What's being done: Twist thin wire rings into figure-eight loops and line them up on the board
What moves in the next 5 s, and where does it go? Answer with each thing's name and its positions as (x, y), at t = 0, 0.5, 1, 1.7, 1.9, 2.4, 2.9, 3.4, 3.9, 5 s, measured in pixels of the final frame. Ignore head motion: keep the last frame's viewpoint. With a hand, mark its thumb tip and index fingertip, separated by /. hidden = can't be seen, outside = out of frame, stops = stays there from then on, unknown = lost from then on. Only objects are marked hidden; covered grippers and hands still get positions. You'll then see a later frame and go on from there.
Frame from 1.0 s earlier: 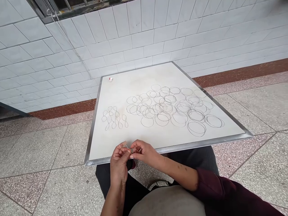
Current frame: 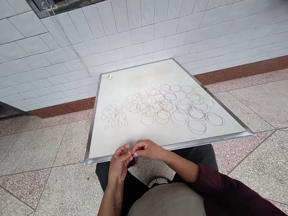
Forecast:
thin wire figure-eight loop: (130, 151) (131, 150) (131, 150) (131, 150) (121, 145) (99, 128) stops
left hand: (132, 151)/(128, 147) (133, 151)/(129, 147) (133, 149)/(128, 142) (130, 149)/(124, 143) (121, 145)/(115, 139) (98, 125)/(97, 123) (100, 124)/(99, 122) (91, 129)/(91, 124) (104, 145)/(105, 142) (110, 154)/(111, 149)
right hand: (134, 155)/(133, 154) (135, 156)/(133, 155) (134, 149)/(133, 152) (132, 149)/(133, 151) (134, 147)/(133, 144) (142, 139)/(140, 140) (142, 139)/(140, 140) (142, 139)/(140, 140) (142, 140)/(140, 141) (152, 125)/(150, 130)

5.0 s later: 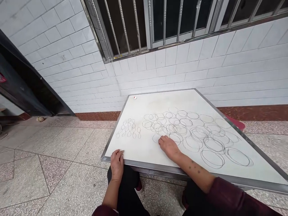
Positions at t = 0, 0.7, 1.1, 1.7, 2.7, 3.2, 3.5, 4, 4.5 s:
thin wire ring: (158, 139) (150, 159) (152, 164) (154, 165) (157, 167) (158, 168) (157, 167) (156, 167) (154, 164)
left hand: (122, 155)/(124, 152) (140, 160)/(142, 154) (140, 167)/(139, 161) (143, 163)/(146, 163) (148, 167)/(150, 167) (150, 168)/(151, 167) (151, 169)/(151, 167) (148, 167)/(147, 166) (148, 168)/(147, 166)
right hand: (162, 142)/(160, 146) (158, 160)/(160, 161) (161, 163)/(161, 166) (163, 165)/(161, 162) (164, 164)/(162, 162) (164, 163)/(161, 161) (164, 163)/(161, 161) (164, 166)/(160, 163) (164, 165)/(159, 169)

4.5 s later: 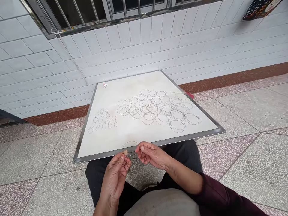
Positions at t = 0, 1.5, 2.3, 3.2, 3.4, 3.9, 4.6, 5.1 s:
left hand: (125, 156)/(124, 154) (126, 161)/(122, 149) (129, 159)/(124, 148) (135, 157)/(127, 142) (136, 156)/(128, 143) (135, 157)/(129, 143) (135, 157)/(128, 142) (134, 154)/(126, 142)
right hand: (140, 146)/(137, 152) (142, 151)/(139, 154) (138, 156)/(135, 156) (134, 157)/(131, 155) (134, 159)/(134, 158) (135, 156)/(134, 157) (134, 154)/(136, 155) (133, 151)/(132, 154)

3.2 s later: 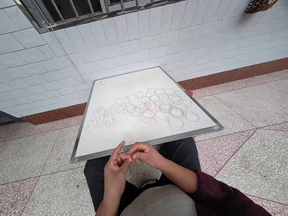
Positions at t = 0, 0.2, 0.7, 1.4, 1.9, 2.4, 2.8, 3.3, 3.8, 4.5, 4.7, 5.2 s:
left hand: (133, 156)/(124, 142) (133, 156)/(126, 142) (133, 156)/(127, 142) (132, 157)/(126, 142) (132, 154)/(124, 142) (131, 155)/(122, 141) (132, 159)/(124, 141) (131, 157)/(124, 142) (131, 155)/(122, 143) (128, 155)/(118, 142) stops
right hand: (131, 157)/(129, 155) (131, 159)/(132, 157) (132, 156)/(132, 157) (131, 154)/(134, 154) (131, 151)/(130, 153) (130, 152)/(128, 151) (129, 150)/(128, 153) (130, 144)/(131, 147) (131, 145)/(130, 146) (130, 151)/(129, 150) (128, 156)/(129, 155) (129, 154)/(130, 155)

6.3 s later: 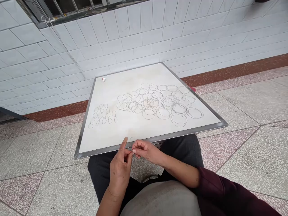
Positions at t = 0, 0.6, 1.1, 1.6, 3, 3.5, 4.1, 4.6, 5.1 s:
thin wire ring: (132, 149) (135, 142) (134, 144) (133, 148) (135, 152) (133, 151) (132, 146) (109, 145) (97, 139)
left hand: (131, 153)/(127, 139) (128, 149)/(124, 140) (128, 149)/(124, 141) (130, 151)/(127, 141) (131, 153)/(124, 145) (130, 152)/(124, 144) (130, 151)/(123, 143) (107, 143)/(103, 139) (95, 136)/(92, 133)
right hand: (132, 151)/(134, 152) (134, 144)/(135, 146) (134, 146)/(135, 148) (134, 147)/(134, 149) (134, 148)/(134, 149) (135, 146)/(133, 147) (135, 144)/(133, 148) (138, 140)/(138, 142) (140, 137)/(140, 138)

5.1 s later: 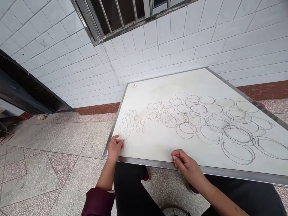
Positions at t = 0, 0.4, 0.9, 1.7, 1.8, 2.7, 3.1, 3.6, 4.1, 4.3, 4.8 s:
thin wire ring: (124, 143) (125, 137) (124, 138) (122, 141) (123, 141) (123, 142) (123, 142) (123, 140) stops
right hand: (173, 157)/(172, 157) (172, 157)/(171, 158) (172, 157)/(171, 159) (126, 140)/(121, 140) (126, 140)/(122, 139) (124, 141)/(125, 141) (124, 143)/(122, 141) (124, 140)/(123, 138) (124, 137)/(123, 138) stops

